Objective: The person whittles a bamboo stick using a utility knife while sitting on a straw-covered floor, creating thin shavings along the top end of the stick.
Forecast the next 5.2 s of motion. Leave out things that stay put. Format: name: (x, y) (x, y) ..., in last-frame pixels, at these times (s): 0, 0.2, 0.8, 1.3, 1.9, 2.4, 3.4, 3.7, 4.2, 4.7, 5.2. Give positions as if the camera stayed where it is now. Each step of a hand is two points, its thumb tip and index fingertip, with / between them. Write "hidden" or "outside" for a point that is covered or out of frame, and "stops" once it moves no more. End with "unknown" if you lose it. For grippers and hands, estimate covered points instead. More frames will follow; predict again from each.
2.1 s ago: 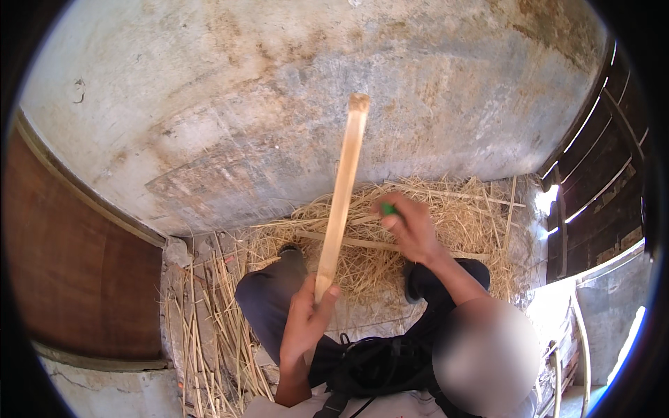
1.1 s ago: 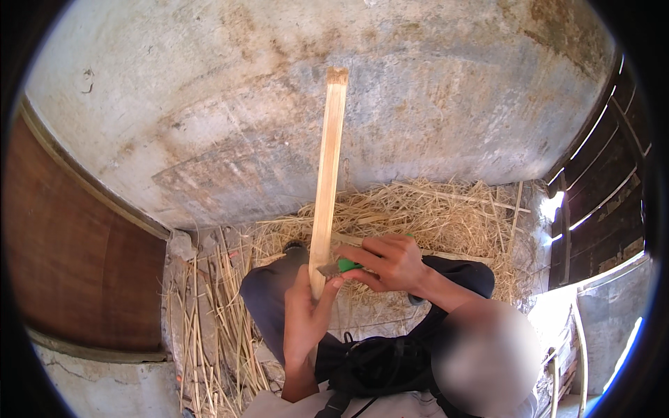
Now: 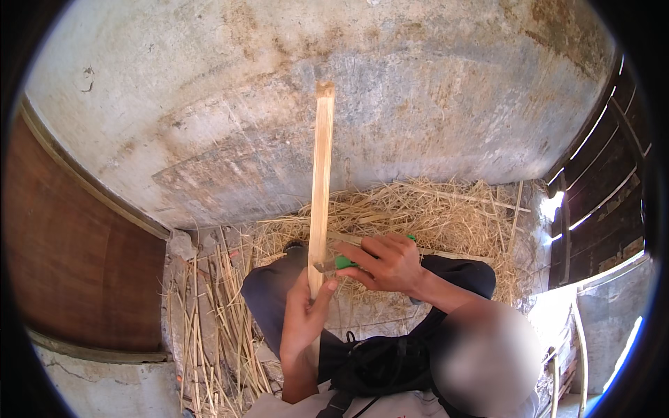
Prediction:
flat bamboo stick: (320, 196) (316, 192) (330, 210) (342, 206) (343, 210) (354, 232) (347, 240) (377, 282) (341, 243) (359, 248) (359, 250)
green utility knife: (349, 261) (348, 260) (367, 237) (366, 238) (366, 237) (394, 194) (392, 184) (468, 133) (406, 192) stops
left hand: (334, 279)/(332, 269) (333, 279)/(329, 270) (337, 288)/(338, 282) (343, 290)/(344, 286) (344, 294)/(345, 289) (347, 313)/(345, 312) (341, 319)/(337, 321) (341, 344)/(337, 345) (332, 318)/(329, 321) (344, 326)/(340, 328) (347, 330)/(343, 334)
right hand: (341, 272)/(341, 246) (339, 271)/(339, 246) (359, 247)/(361, 223) (356, 253)/(359, 227) (357, 252)/(362, 225) (384, 202)/(389, 186) (382, 190)/(387, 176) (456, 134)/(458, 134) (397, 197)/(398, 187) (392, 200)/(399, 185) (389, 198)/(398, 186)

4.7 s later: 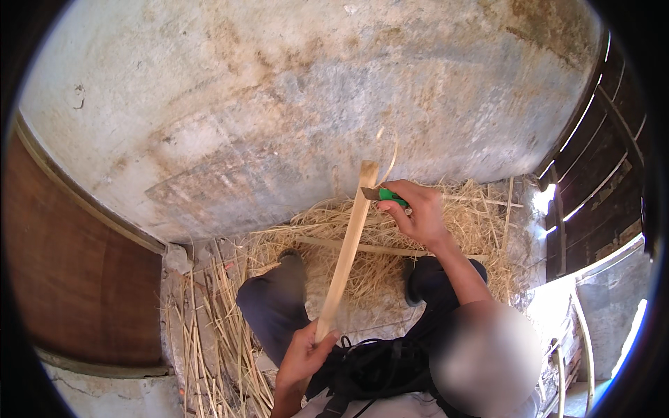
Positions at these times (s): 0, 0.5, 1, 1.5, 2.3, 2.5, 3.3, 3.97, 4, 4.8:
flat bamboo stick: (348, 254) (348, 256) (362, 276) (325, 252) (365, 219) (341, 199) (335, 187) (330, 192) stops
green utility knife: (389, 194) (386, 195) (431, 160) (418, 170) (415, 181) (389, 203) (348, 259) (344, 255) stops
left hand: (338, 331)/(334, 334) (341, 335)/(337, 339) (337, 350)/(333, 354) (321, 322)/(321, 322) (333, 297)/(335, 303) (322, 284)/(331, 295) (322, 277)/(332, 285) (323, 278)/(325, 285) stops
right hand: (377, 205)/(383, 190) (374, 204)/(382, 191) (413, 162)/(419, 158) (400, 171)/(392, 166) (414, 164)/(394, 167) (389, 208)/(379, 207) (343, 274)/(345, 250) (339, 268)/(343, 245) stops

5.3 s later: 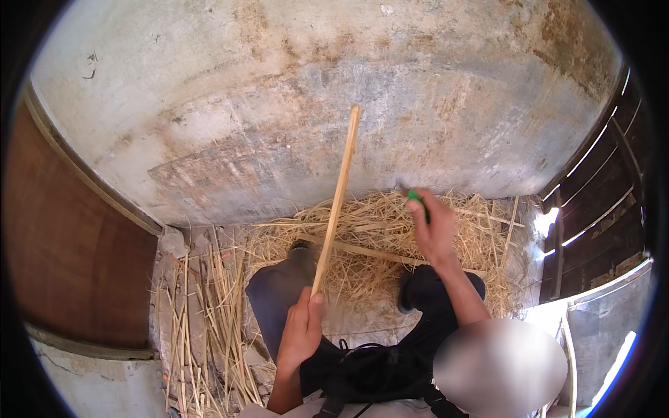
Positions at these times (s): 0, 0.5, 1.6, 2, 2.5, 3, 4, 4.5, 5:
flat bamboo stick: (337, 206) (360, 194) (367, 197) (377, 203) (376, 207) (385, 240) (375, 265) (351, 247) (374, 233)
green utility knife: (416, 199) (362, 267) (372, 258) (388, 241) (389, 235) (432, 183) (471, 155) (439, 182) (413, 208)
left hand: (317, 295)/(323, 306) (337, 286)/(335, 292) (339, 289)/(337, 298) (349, 296)/(340, 296) (348, 298)/(341, 298) (350, 323)/(342, 321) (340, 336)/(334, 340) (323, 313)/(328, 335) (333, 303)/(350, 320)
right hand: (401, 206)/(405, 198) (353, 279)/(359, 258) (363, 273)/(370, 250) (375, 253)/(384, 233) (377, 244)/(386, 226) (424, 183)/(428, 178) (467, 153)/(464, 159) (415, 181)/(407, 170) (389, 208)/(378, 202)

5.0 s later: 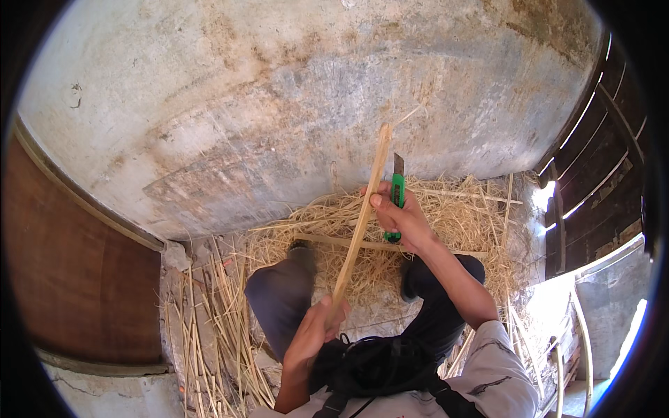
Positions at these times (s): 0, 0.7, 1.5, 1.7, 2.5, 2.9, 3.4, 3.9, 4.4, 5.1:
flat bamboo stick: (362, 224) (335, 197) (339, 199) (338, 197) (334, 200) (344, 222) (349, 245) (348, 244) (346, 238) (342, 232)
green utility knife: (397, 194) (352, 261) (352, 253) (351, 250) (356, 232) (384, 194) (400, 178) (399, 177) (383, 184) (436, 176)
left hand: (328, 297)/(347, 312) (328, 283)/(317, 264) (331, 283)/(320, 265) (330, 282)/(319, 264) (326, 288)/(315, 273) (330, 308)/(320, 292) (329, 327)/(323, 310) (329, 327)/(323, 309) (327, 314)/(324, 317) (332, 282)/(335, 290)
right hand: (373, 197)/(362, 193) (347, 274)/(347, 254) (345, 266)/(349, 244) (346, 263)/(349, 241) (351, 241)/(353, 222) (375, 198)/(381, 186) (391, 182)/(396, 170) (390, 181)/(396, 170) (383, 189)/(374, 191) (435, 167)/(413, 178)

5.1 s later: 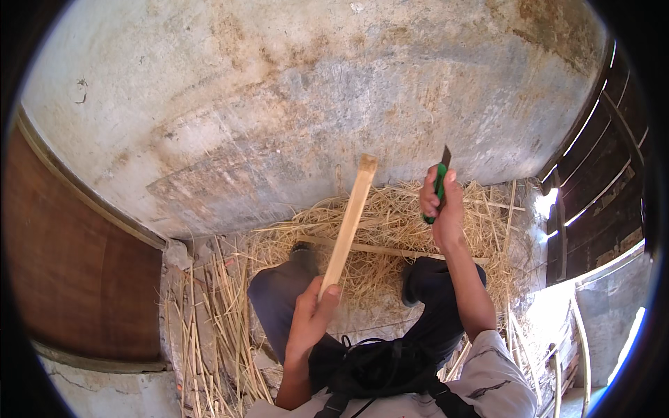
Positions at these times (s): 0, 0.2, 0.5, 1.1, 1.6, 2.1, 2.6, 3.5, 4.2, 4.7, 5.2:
flat bamboo stick: (346, 235) (342, 236) (349, 232) (360, 247) (357, 248) (359, 265) (331, 255) (345, 250) (350, 259) (352, 271) (319, 281)
green utility knife: (440, 182) (423, 184) (397, 210) (402, 201) (400, 201) (461, 161) (413, 220) (372, 251) (385, 235) (394, 223) (473, 170)
left hand: (335, 285)/(338, 294) (331, 286)/(334, 294) (334, 289)/(338, 298) (339, 305)/(342, 315) (338, 310)/(345, 312) (334, 322)/(331, 326) (317, 313)/(323, 321) (330, 310)/(333, 322) (332, 321)/(338, 328) (331, 331)/(337, 341) (311, 337)/(314, 348)
right hand: (440, 173)/(418, 183) (417, 192)/(414, 191) (384, 220)/(390, 205) (387, 211)/(397, 195) (385, 209)/(395, 193) (441, 163)/(444, 158) (395, 230)/(398, 215) (360, 263)/(370, 242) (372, 245)/(383, 226) (378, 233)/(390, 213) (465, 169)/(461, 172)

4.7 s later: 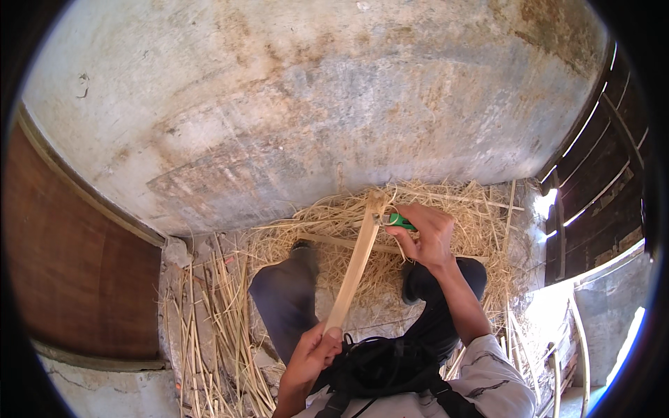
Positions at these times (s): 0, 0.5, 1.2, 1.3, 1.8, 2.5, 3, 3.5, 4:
flat bamboo stick: (355, 268) (322, 277) (346, 260) (348, 258) (341, 259) (358, 263) (355, 260) (345, 256) (330, 249)
green utility knife: (398, 219) (475, 168) (418, 182) (420, 184) (435, 178) (424, 195) (423, 194) (396, 206) (417, 189)
left hand: (335, 328)/(341, 338) (314, 335)/(317, 346) (329, 315)/(331, 328) (330, 313)/(332, 325) (326, 307)/(331, 323) (335, 313)/(339, 330) (339, 313)/(333, 331) (336, 300)/(335, 318) (324, 294)/(325, 316)
right hand: (383, 230)/(395, 210) (468, 168)/(463, 170) (383, 188)/(382, 186) (385, 190)/(388, 191) (411, 179)/(406, 178) (393, 202)/(392, 201) (394, 192)/(389, 177) (393, 205)/(385, 206) (406, 195)/(409, 192)

